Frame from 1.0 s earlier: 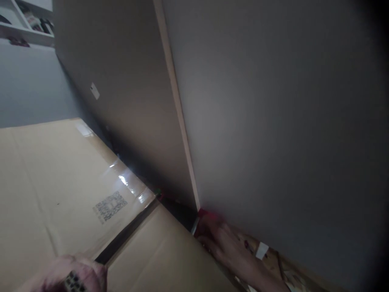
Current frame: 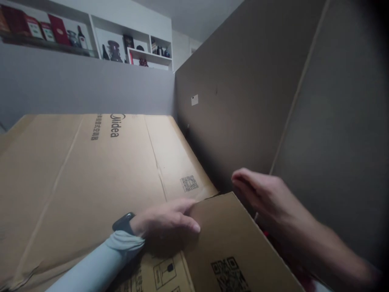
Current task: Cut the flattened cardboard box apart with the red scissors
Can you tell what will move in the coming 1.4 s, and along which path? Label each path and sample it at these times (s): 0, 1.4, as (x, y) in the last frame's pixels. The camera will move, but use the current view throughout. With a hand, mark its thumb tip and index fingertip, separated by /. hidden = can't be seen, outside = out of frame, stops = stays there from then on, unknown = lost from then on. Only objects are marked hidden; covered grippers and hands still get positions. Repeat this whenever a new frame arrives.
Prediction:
flattened Midea cardboard box: (109, 215) (104, 224)
left hand: (203, 233)/(214, 219) (176, 189)/(182, 177)
right hand: (239, 183)/(237, 190) (179, 221)/(190, 224)

